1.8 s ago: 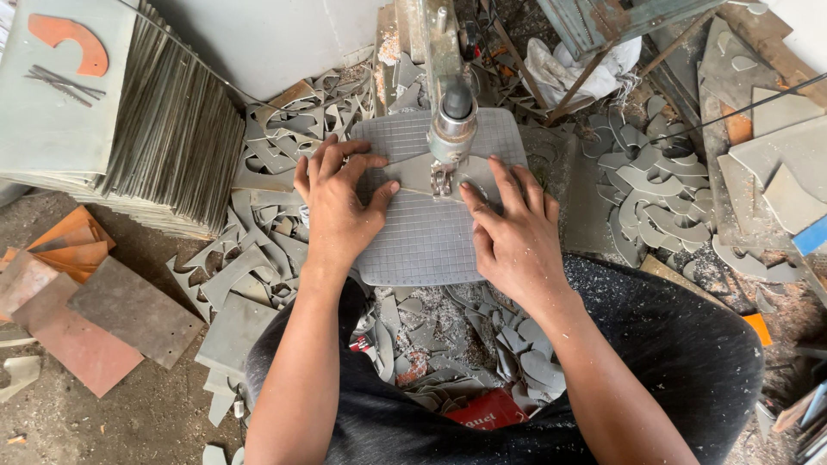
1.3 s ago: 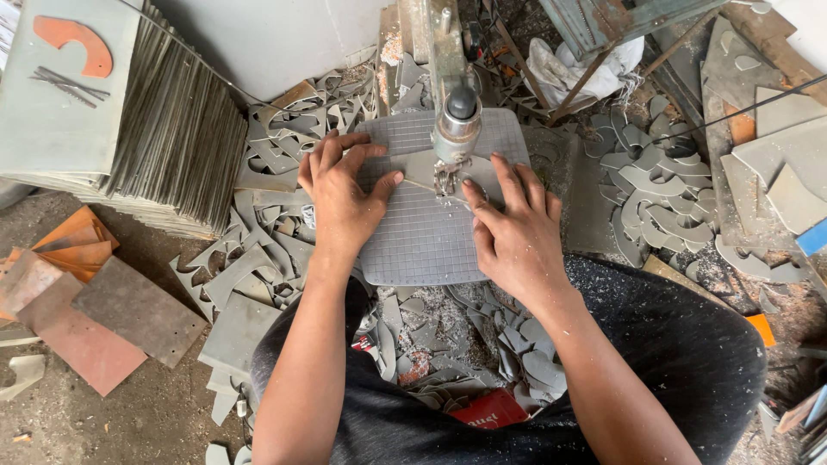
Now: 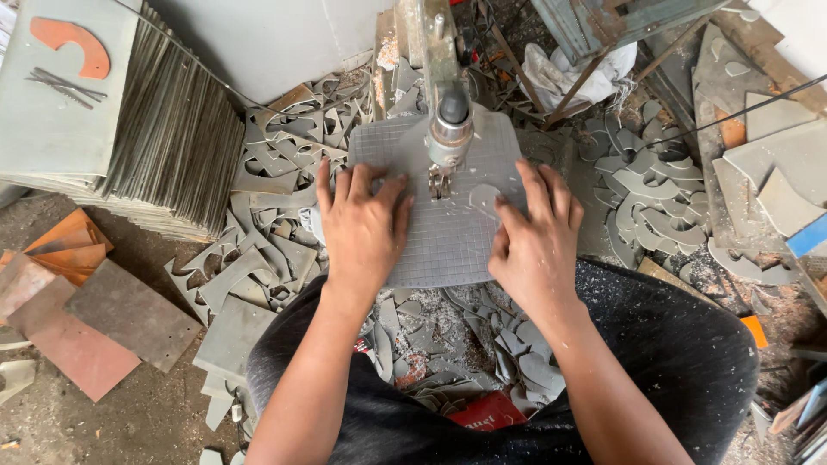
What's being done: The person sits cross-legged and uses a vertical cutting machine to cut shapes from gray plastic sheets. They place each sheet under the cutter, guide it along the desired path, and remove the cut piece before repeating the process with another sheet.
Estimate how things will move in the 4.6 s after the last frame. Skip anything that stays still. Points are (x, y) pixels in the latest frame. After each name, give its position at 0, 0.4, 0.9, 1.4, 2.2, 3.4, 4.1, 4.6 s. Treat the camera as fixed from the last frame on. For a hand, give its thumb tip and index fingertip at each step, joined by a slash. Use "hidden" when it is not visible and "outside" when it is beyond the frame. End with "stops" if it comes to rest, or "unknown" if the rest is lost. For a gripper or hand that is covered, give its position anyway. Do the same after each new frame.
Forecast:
gray hook-shaped plastic piece: (420, 194) (425, 223) (429, 213) (418, 200) (421, 214) (422, 212) (416, 198) (414, 190)
left hand: (404, 198)/(402, 178) (405, 245)/(413, 222) (432, 265)/(426, 235) (434, 249)/(410, 206) (427, 271)/(403, 230) (435, 267)/(407, 237) (441, 241)/(404, 205) (438, 231)/(402, 195)
right hand: (511, 236)/(504, 209) (522, 236)/(521, 219) (479, 249)/(482, 220) (442, 267)/(454, 223) (441, 254)/(470, 199) (458, 203)/(472, 214) (444, 265)/(453, 225) (434, 259)/(448, 216)

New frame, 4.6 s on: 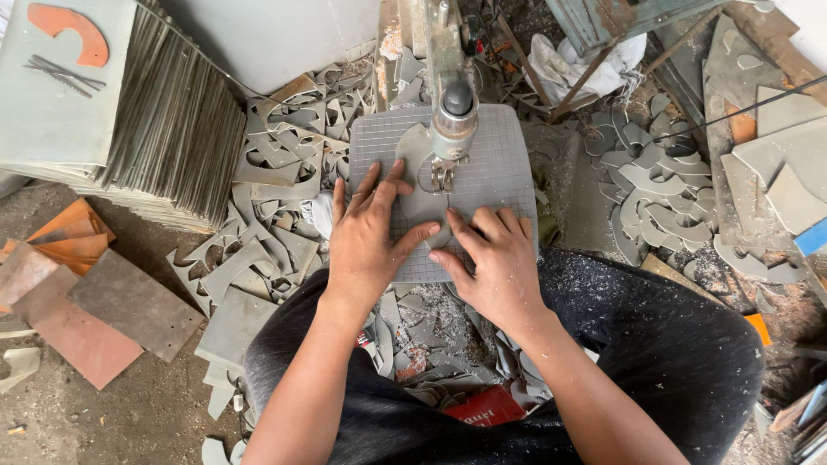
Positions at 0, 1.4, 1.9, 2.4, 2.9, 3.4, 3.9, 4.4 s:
gray hook-shaped plastic piece: (415, 189) (414, 185) (415, 182) (414, 181) (414, 179) (413, 176) stops
left hand: (440, 231)/(403, 193) (434, 222)/(401, 188) (431, 222)/(401, 179) (428, 216)/(406, 164) (428, 214)/(404, 162) (427, 209)/(402, 159) (425, 206)/(400, 156) (425, 203)/(400, 154)
right hand: (435, 260)/(450, 216) (430, 253)/(445, 210) (429, 251)/(446, 206) (427, 248)/(455, 207) (426, 247)/(462, 201) (424, 243)/(462, 195) (421, 239)/(463, 191) (423, 235)/(463, 187)

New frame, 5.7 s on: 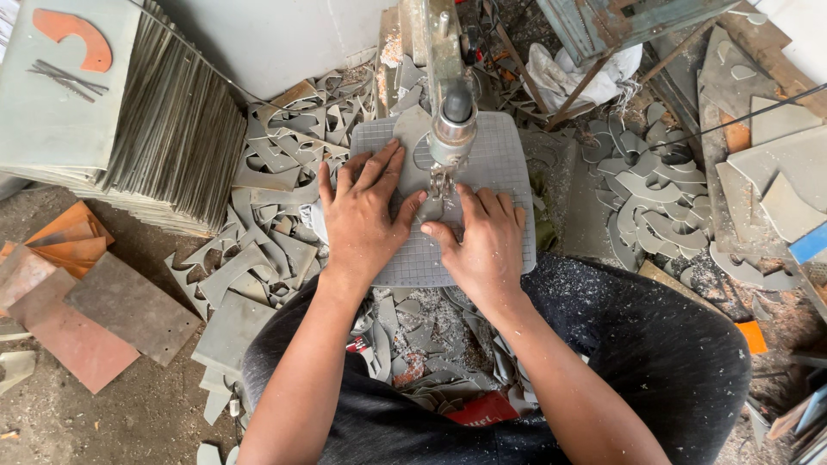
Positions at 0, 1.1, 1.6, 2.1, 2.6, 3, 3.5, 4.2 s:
gray hook-shaped plastic piece: (411, 168) (405, 183) (407, 177) (407, 177) (407, 175) stops
left hand: (422, 199)/(399, 151) (423, 213)/(391, 168) (425, 204)/(393, 160) (425, 204)/(393, 157) (425, 200)/(394, 155) (424, 199)/(396, 152) stops
right hand: (423, 230)/(460, 187) (437, 244)/(458, 224) (437, 235)/(458, 222) (438, 232)/(459, 219) (437, 231)/(458, 216) (435, 232)/(459, 216) (431, 230)/(459, 214) (428, 228)/(458, 214)

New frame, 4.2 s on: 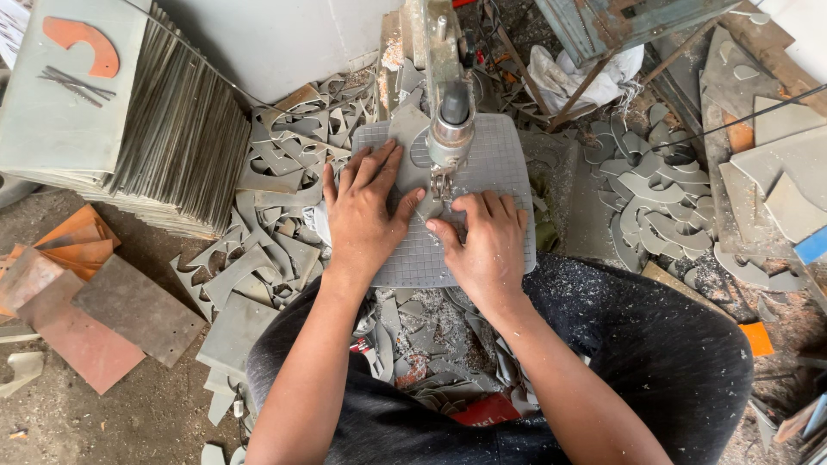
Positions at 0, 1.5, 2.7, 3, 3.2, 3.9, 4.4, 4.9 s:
gray hook-shaped plastic piece: (406, 168) (421, 231) hidden hidden hidden hidden hidden hidden
left hand: (422, 196)/(397, 149) (405, 274)/(407, 248) (461, 391)/(464, 368) (442, 351)/(438, 340) (427, 327)/(424, 319) (427, 297)/(393, 293) (454, 302)/(439, 294) (453, 349)/(446, 342)
right hand: (427, 226)/(456, 212) (445, 251)/(468, 209) (496, 249)/(514, 201) (494, 244)/(510, 203) (493, 241)/(511, 202) (492, 242)/(509, 211) (492, 236)/(510, 207) (502, 238)/(520, 206)

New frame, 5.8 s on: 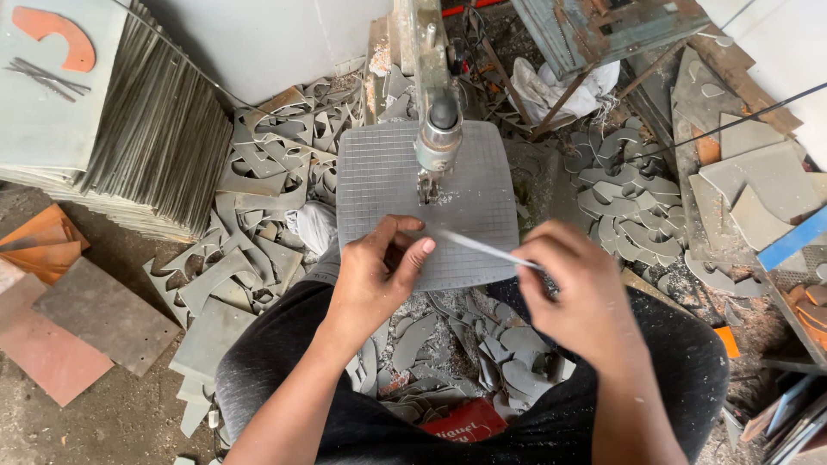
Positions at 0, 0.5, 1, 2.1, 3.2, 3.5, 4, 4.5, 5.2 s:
gray curved plastic piece: (476, 247) (458, 251) (453, 239) (450, 235) (450, 232) (449, 231) (447, 229) stops
left hand: (427, 245)/(417, 232) (415, 255)/(410, 232) (422, 257)/(407, 224) (422, 249)/(408, 219) (420, 244)/(408, 214) (419, 241)/(406, 212) (417, 238)/(406, 208) (438, 244)/(403, 202) (450, 241)/(401, 188)
right hand: (517, 271)/(516, 265) (487, 280)/(488, 252) (487, 264)/(485, 231) (487, 261)/(485, 229) (486, 258)/(482, 224) (485, 258)/(482, 223) (482, 258)/(480, 223) (476, 256)/(479, 220) (466, 256)/(477, 220)

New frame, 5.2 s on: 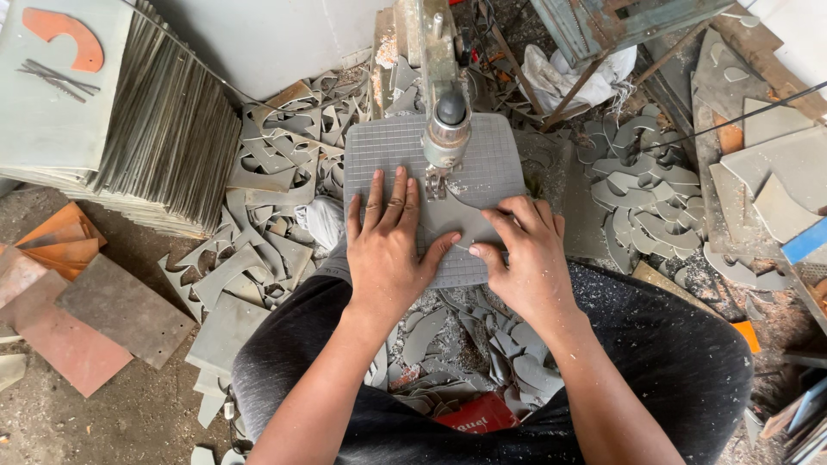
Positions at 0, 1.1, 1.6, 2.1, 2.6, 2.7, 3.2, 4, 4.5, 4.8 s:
left hand: (457, 236)/(407, 182) (452, 230)/(411, 170) (448, 226)/(410, 166) (444, 230)/(410, 184) (446, 230)/(411, 178) (445, 229)/(411, 178) (449, 229)/(405, 181) (441, 225)/(411, 178) (438, 221)/(412, 173) (437, 219)/(412, 169)
right hand: (475, 251)/(486, 214) (466, 248)/(481, 212) (459, 248)/(478, 212) (452, 247)/(475, 218) (457, 257)/(469, 222) (462, 261)/(467, 221) (479, 259)/(477, 221) (473, 266)/(469, 225) (467, 261)/(465, 221) (463, 259)/(465, 220)

